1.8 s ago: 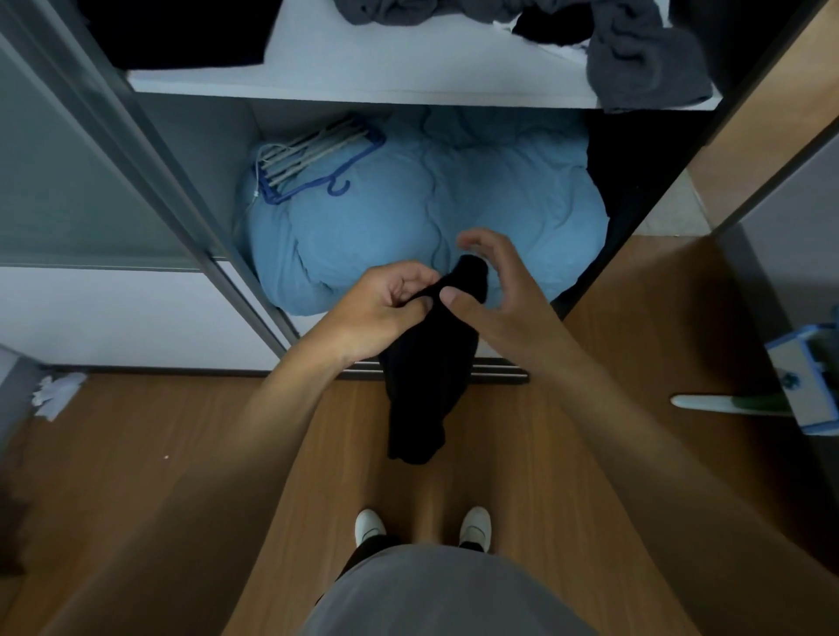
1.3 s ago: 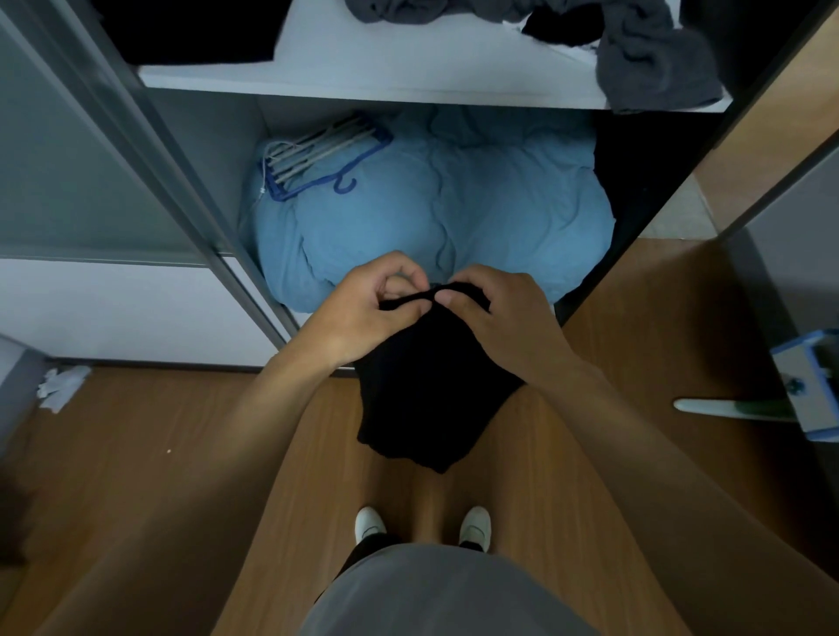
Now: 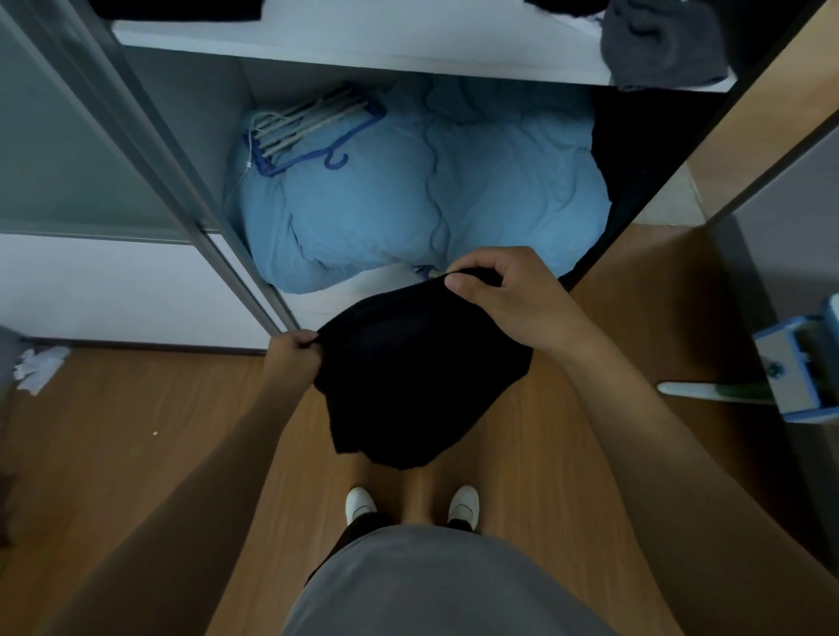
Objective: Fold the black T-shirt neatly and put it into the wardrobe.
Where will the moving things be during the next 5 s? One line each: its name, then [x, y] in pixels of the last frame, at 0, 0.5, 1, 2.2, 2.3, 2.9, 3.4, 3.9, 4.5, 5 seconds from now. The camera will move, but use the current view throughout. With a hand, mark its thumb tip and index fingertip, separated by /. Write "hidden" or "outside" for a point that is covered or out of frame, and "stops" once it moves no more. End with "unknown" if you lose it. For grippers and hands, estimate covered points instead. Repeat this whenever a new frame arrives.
black T-shirt: [413, 367] [412, 336] [421, 351] [439, 358] [441, 353] [448, 346] [434, 365] [442, 326] [430, 363] [441, 356]
left hand: [315, 347]/[329, 349] [293, 300]/[323, 292] [309, 300]/[329, 308] [374, 285]/[384, 291] [394, 281]/[400, 286] [428, 309]/[442, 308] [432, 285]/[436, 293] [410, 280]/[413, 281] [405, 270]/[433, 291] [411, 304]/[431, 313]
right hand: [448, 277]/[441, 280] [486, 295]/[474, 304] [422, 316]/[434, 319] [432, 307]/[424, 312] [429, 297]/[415, 300] [436, 255]/[427, 240] [463, 305]/[445, 324] [498, 270]/[484, 294] [476, 334]/[461, 326] [479, 331]/[466, 325]

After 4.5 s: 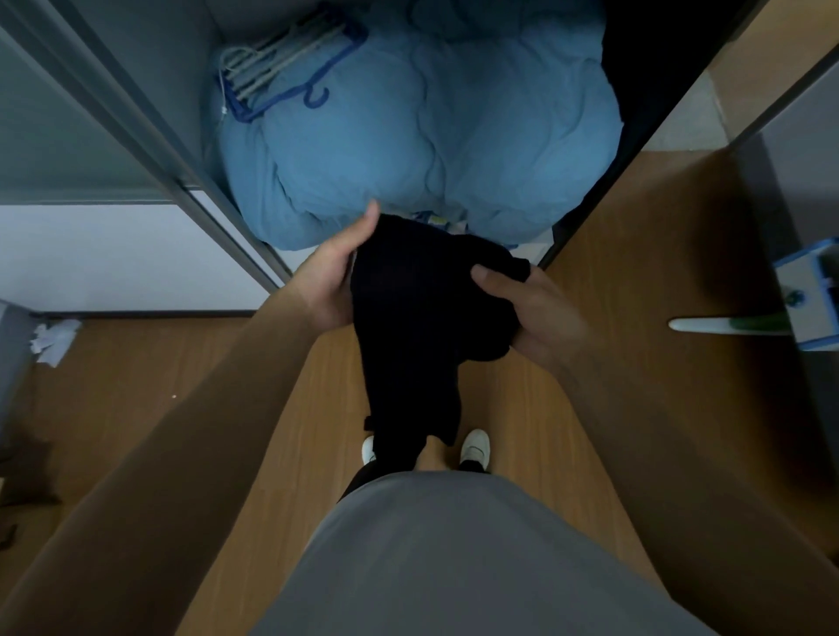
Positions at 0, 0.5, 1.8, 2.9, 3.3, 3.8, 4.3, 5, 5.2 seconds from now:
black T-shirt: [422, 308] [433, 301] [424, 320] [436, 341] [437, 310] [439, 278] [434, 252] [442, 245] [418, 219]
left hand: [387, 207]/[421, 230] [397, 246]/[421, 255] [366, 297]/[386, 297] [367, 273]/[374, 269] [403, 305]/[398, 271] [375, 225]/[386, 227] [341, 170]/[353, 187] [347, 237]/[371, 216] [345, 229]/[365, 202]
right hand: [471, 274]/[455, 268] [473, 271]/[460, 266] [497, 278]/[480, 282] [460, 310]/[472, 317] [466, 261]/[454, 258] [512, 181]/[487, 196] [501, 192]/[485, 202] [536, 172]/[519, 169] [476, 224]/[464, 219]

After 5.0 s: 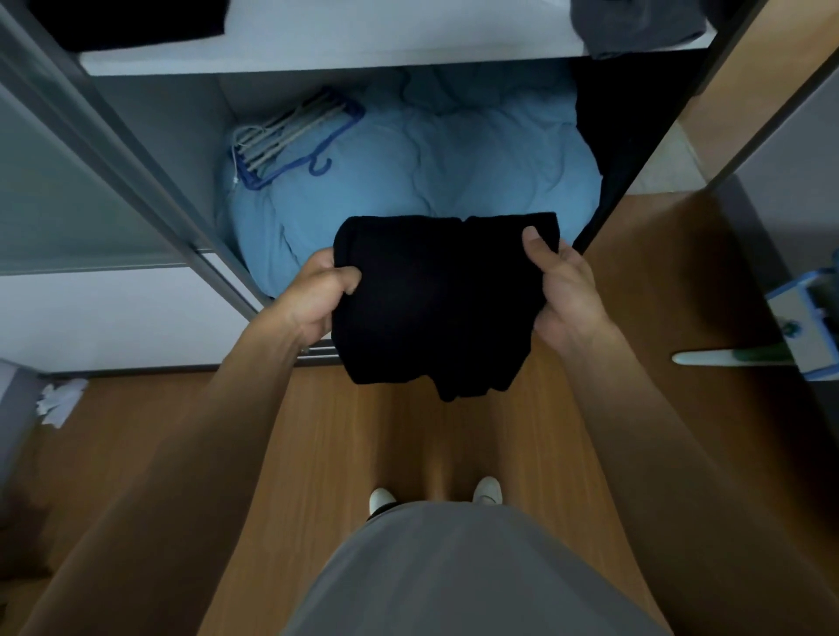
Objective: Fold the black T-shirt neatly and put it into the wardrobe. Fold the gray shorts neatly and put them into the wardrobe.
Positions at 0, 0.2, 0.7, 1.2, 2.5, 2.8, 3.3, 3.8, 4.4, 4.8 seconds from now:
black T-shirt: [440, 302] [418, 279] [399, 297] [346, 188] outside outside outside outside stops
gray shorts: [632, 24] [632, 24] [632, 24] [632, 24] [632, 24] [632, 24] [632, 24] [632, 24] outside outside
left hand: [352, 295]/[373, 276] [350, 288]/[368, 263] [347, 297]/[355, 289] [249, 192]/[265, 194] outside outside outside outside outside outside
right hand: [522, 232]/[507, 228] [471, 280]/[459, 275] [472, 266]/[459, 261] [406, 145]/[403, 157] outside outside outside outside outside outside

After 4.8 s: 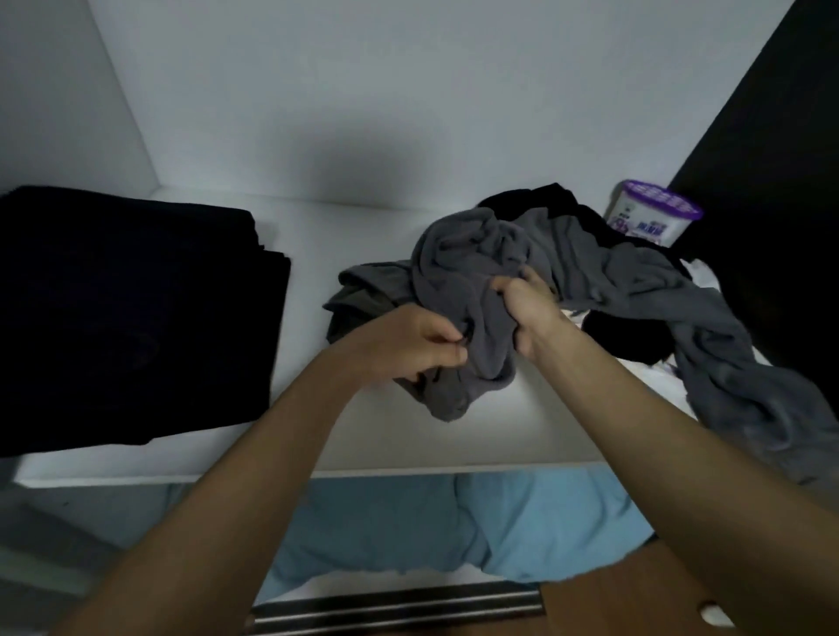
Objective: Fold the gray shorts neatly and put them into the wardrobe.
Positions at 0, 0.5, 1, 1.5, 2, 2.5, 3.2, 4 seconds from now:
gray shorts: [492, 288] [567, 420] [603, 525] outside outside outside outside outside
left hand: [462, 355]/[447, 368] [590, 391]/[561, 395] outside outside outside outside outside outside
right hand: [488, 285]/[486, 268] [568, 499]/[542, 469] outside/[600, 607] outside outside outside outside outside

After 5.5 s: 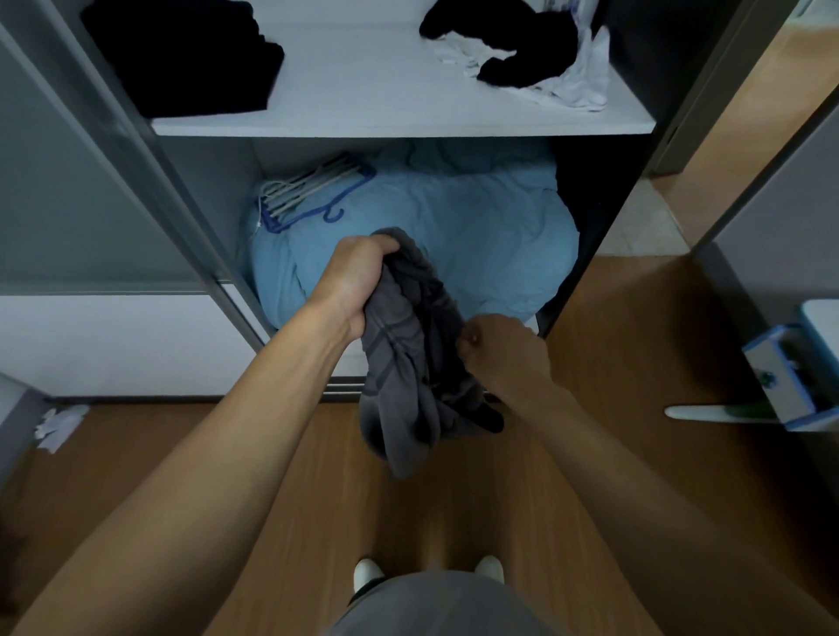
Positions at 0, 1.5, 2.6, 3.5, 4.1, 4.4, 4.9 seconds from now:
gray shorts: [413, 361] [418, 345] [403, 360] [410, 339] [393, 367] [413, 359] [444, 332]
left hand: [399, 251]/[418, 254] [303, 261]/[308, 250] [279, 279]/[293, 262] [386, 231]/[397, 209] [412, 243]/[404, 214] [371, 312]/[377, 313] [371, 286]/[389, 280]
right hand: [464, 338]/[466, 343] [532, 269]/[521, 258] [543, 278]/[526, 281] [473, 245]/[446, 227] [440, 283]/[414, 256] [443, 268]/[432, 250] [479, 257]/[480, 237]

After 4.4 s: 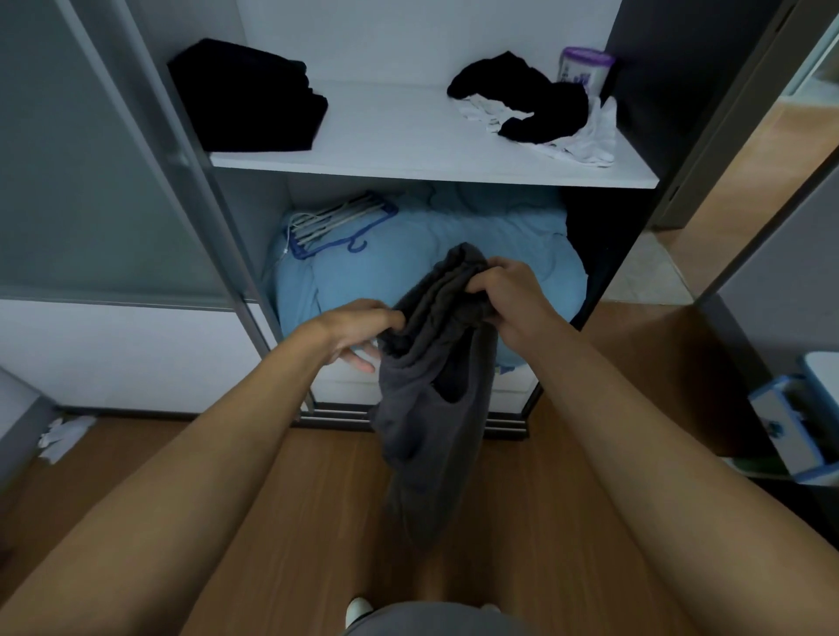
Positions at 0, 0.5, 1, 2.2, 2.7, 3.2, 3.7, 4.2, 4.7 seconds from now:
gray shorts: [437, 374] [466, 350] [451, 351] [481, 331] [448, 347] [469, 375] [456, 367] [455, 390] [464, 393]
left hand: [401, 328]/[405, 330] [401, 306]/[419, 301] [394, 277]/[401, 269] [453, 265]/[456, 269] [424, 262]/[429, 256] [440, 308]/[439, 303] [411, 308]/[426, 333] [427, 317]/[445, 331] [391, 341]/[423, 352]
right hand: [469, 292]/[460, 276] [502, 284]/[502, 267] [502, 350]/[495, 295] [554, 226]/[535, 239] [500, 304]/[491, 290] [547, 252]/[497, 280] [518, 304]/[494, 312] [510, 336]/[486, 344] [506, 327]/[483, 330]

